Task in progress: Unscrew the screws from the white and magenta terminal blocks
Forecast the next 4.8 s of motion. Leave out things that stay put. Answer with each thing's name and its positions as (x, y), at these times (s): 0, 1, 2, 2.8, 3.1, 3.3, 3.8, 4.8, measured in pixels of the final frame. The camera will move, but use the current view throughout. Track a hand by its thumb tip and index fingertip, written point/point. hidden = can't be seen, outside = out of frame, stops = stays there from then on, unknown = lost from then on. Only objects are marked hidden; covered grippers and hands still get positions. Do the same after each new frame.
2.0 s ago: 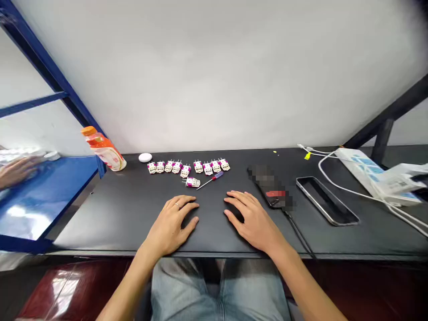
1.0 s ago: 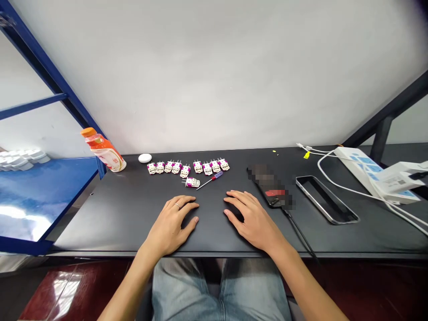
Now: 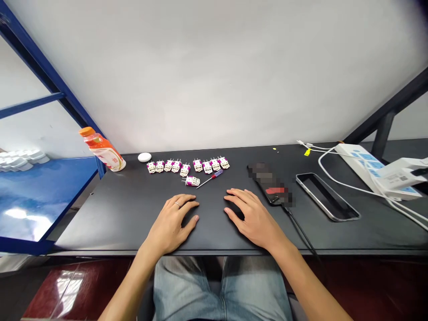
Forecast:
left hand: (194, 215)/(199, 206) (194, 215)/(199, 206) (194, 215)/(199, 205) (194, 215)/(199, 205) (194, 215)/(199, 205) (194, 214)/(199, 205) (198, 188)/(191, 179) (162, 159)/(161, 157)
right hand: (227, 207)/(222, 200) (227, 207)/(222, 199) (227, 207)/(223, 199) (227, 207)/(223, 199) (227, 207)/(223, 199) (227, 207)/(223, 199) (221, 190)/(213, 184) (219, 173)/(217, 178)

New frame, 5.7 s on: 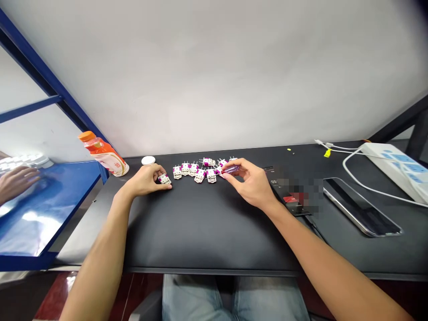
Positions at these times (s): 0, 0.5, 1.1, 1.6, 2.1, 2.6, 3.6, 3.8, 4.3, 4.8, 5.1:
small screwdriver with purple and red handle: (228, 169) (221, 176) (217, 182) (214, 183) (213, 182) (212, 182) (210, 188) (214, 185) stops
white and magenta terminal block: (164, 179) (203, 198) (208, 201) stops
left hand: (173, 186)/(165, 178) (207, 212)/(207, 195) (209, 211)/(210, 200) stops
right hand: (222, 172)/(224, 168) (220, 180)/(219, 162) (217, 185)/(209, 171) (215, 186)/(206, 172) (215, 182)/(202, 172) (212, 183)/(204, 168) (211, 185)/(198, 181) (212, 182)/(205, 176) (212, 181)/(205, 175) (215, 182)/(203, 179) (214, 180)/(207, 167)

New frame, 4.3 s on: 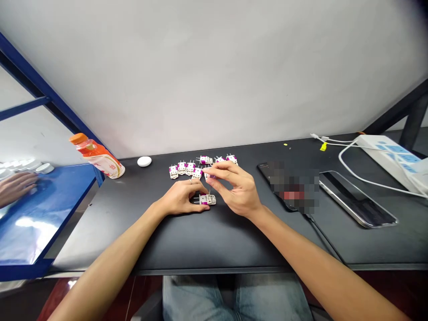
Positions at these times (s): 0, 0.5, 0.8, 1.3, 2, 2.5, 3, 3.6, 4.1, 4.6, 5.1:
right hand: (208, 179)/(201, 174) (211, 181)/(199, 178) (210, 178)/(203, 166) (213, 180)/(206, 168) (211, 180)/(206, 176) (207, 176)/(202, 174) (210, 176)/(202, 170) (214, 173)/(203, 167) (211, 175)/(204, 163) (215, 173)/(205, 164) (210, 177)/(205, 170)

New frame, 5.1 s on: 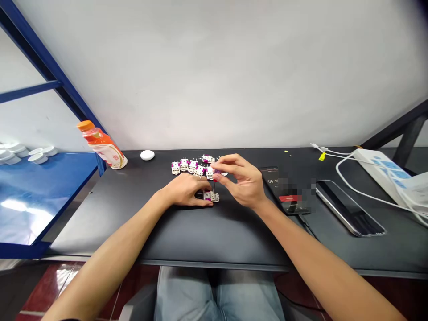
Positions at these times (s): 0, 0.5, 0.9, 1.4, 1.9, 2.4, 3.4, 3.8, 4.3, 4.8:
left hand: (212, 203)/(205, 193) (211, 203)/(206, 193) (212, 203)/(207, 193) (212, 202)/(205, 194) (210, 205)/(202, 194) (209, 200)/(206, 194) (209, 201)/(205, 194) (209, 201)/(205, 194) (207, 195)/(207, 193) (204, 191)/(208, 191)

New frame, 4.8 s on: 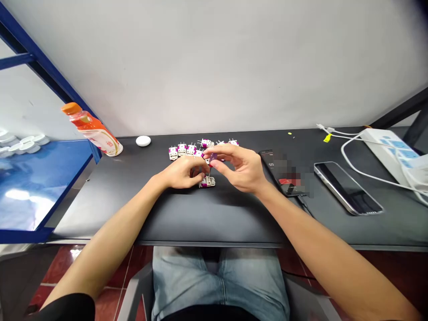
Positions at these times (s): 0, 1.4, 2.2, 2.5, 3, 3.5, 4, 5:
small screwdriver with purple and red handle: (211, 164) (212, 163) (215, 159) (220, 153) (214, 165) (212, 168) stops
left hand: (202, 176)/(206, 177) (202, 178)/(205, 179) (204, 178)/(204, 178) (205, 172)/(204, 174) (201, 170)/(201, 171) (206, 177)/(202, 176) (206, 187)/(203, 180) (206, 186)/(203, 179)
right hand: (211, 164)/(205, 152) (210, 163)/(205, 154) (216, 157)/(211, 146) (221, 153)/(217, 142) (214, 163)/(211, 151) (212, 166)/(207, 157) (210, 166)/(208, 162) (207, 165)/(203, 150)

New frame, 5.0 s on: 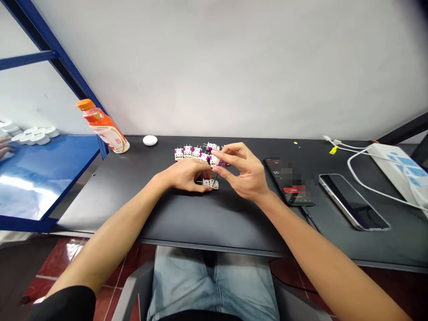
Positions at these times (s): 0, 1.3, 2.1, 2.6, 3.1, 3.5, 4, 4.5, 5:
right hand: (214, 167)/(212, 152) (216, 168)/(211, 156) (217, 167)/(210, 155) (215, 169)/(212, 158) (217, 167)/(209, 155) (218, 167)/(209, 156) (214, 171)/(209, 162) (217, 166)/(207, 155) (216, 169)/(209, 158)

